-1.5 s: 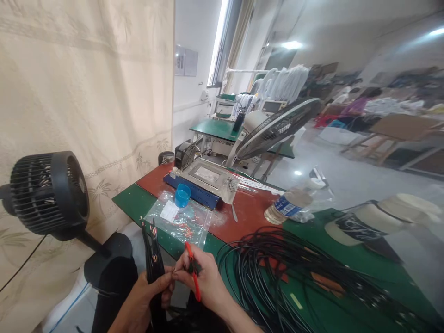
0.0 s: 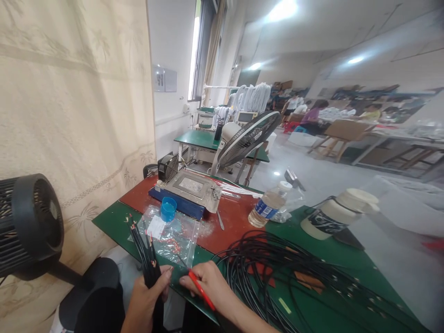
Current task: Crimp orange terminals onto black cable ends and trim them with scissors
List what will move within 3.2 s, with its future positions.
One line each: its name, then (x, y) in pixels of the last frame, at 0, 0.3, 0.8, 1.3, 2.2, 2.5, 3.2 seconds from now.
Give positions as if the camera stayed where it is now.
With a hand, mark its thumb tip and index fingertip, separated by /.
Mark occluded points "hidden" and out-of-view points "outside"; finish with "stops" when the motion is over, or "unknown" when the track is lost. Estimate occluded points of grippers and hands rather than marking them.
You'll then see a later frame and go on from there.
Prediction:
red-handled scissors: (197, 283) (186, 276) (182, 285) (182, 285) (183, 287) (182, 284) (161, 313)
bundle of black cables: (149, 265) (143, 275) (139, 280) (139, 278) (141, 280) (140, 281) (134, 282)
left hand: (171, 268)/(172, 267) (166, 281)/(168, 276) (163, 284)/(167, 286) (163, 282)/(166, 284) (162, 286)/(166, 282) (163, 287)/(166, 287) (154, 279)/(154, 273)
right hand: (179, 280)/(193, 296) (171, 266)/(174, 288) (165, 277)/(170, 298) (167, 272)/(170, 299) (168, 281)/(168, 300) (168, 272)/(170, 299) (161, 313)/(152, 303)

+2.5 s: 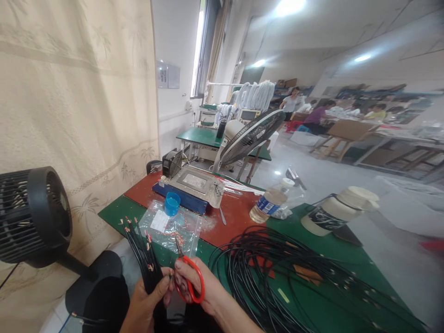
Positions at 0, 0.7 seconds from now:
red-handled scissors: (188, 272) (169, 297)
left hand: (170, 274)/(173, 275) (161, 267)/(161, 262)
right hand: (175, 260)/(177, 285) (169, 297)/(160, 289)

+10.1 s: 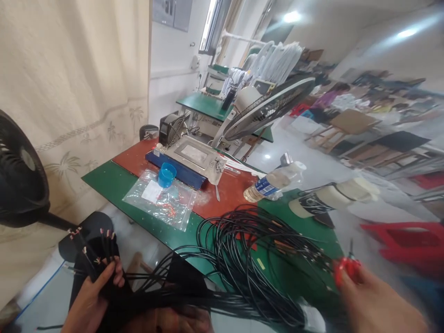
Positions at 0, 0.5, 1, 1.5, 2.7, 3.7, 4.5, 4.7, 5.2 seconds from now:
red-handled scissors: (347, 266) (166, 253) (176, 237) (177, 254) (181, 233) (175, 241) (174, 245) stops
bundle of black cables: (104, 270) (115, 279) (136, 243) (137, 227) (137, 230) (139, 236) stops
left hand: (118, 262)/(119, 260) (138, 280)/(140, 281) (157, 243)/(155, 256) (161, 228)/(159, 234) (159, 236)/(160, 236) (158, 241)/(158, 255) stops
right hand: (318, 259)/(324, 270) (146, 257)/(146, 255) (158, 236)/(159, 244) (167, 255)/(175, 257) (172, 224)/(169, 240) (163, 231)/(165, 252) (164, 235)/(159, 254) stops

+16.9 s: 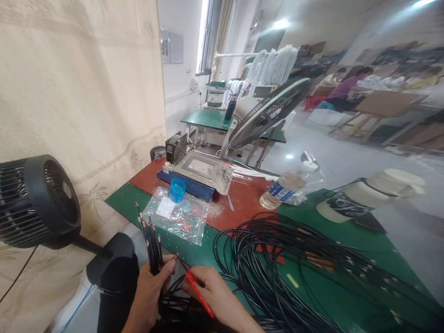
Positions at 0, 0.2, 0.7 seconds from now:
red-handled scissors: (196, 288) (197, 281) (200, 254)
bundle of black cables: (155, 255) (158, 250) (162, 242)
left hand: (175, 261)/(176, 261) (177, 254)/(178, 253) (179, 242)/(179, 240)
right hand: (184, 282)/(199, 294) (187, 275)/(204, 286) (187, 249)/(194, 264)

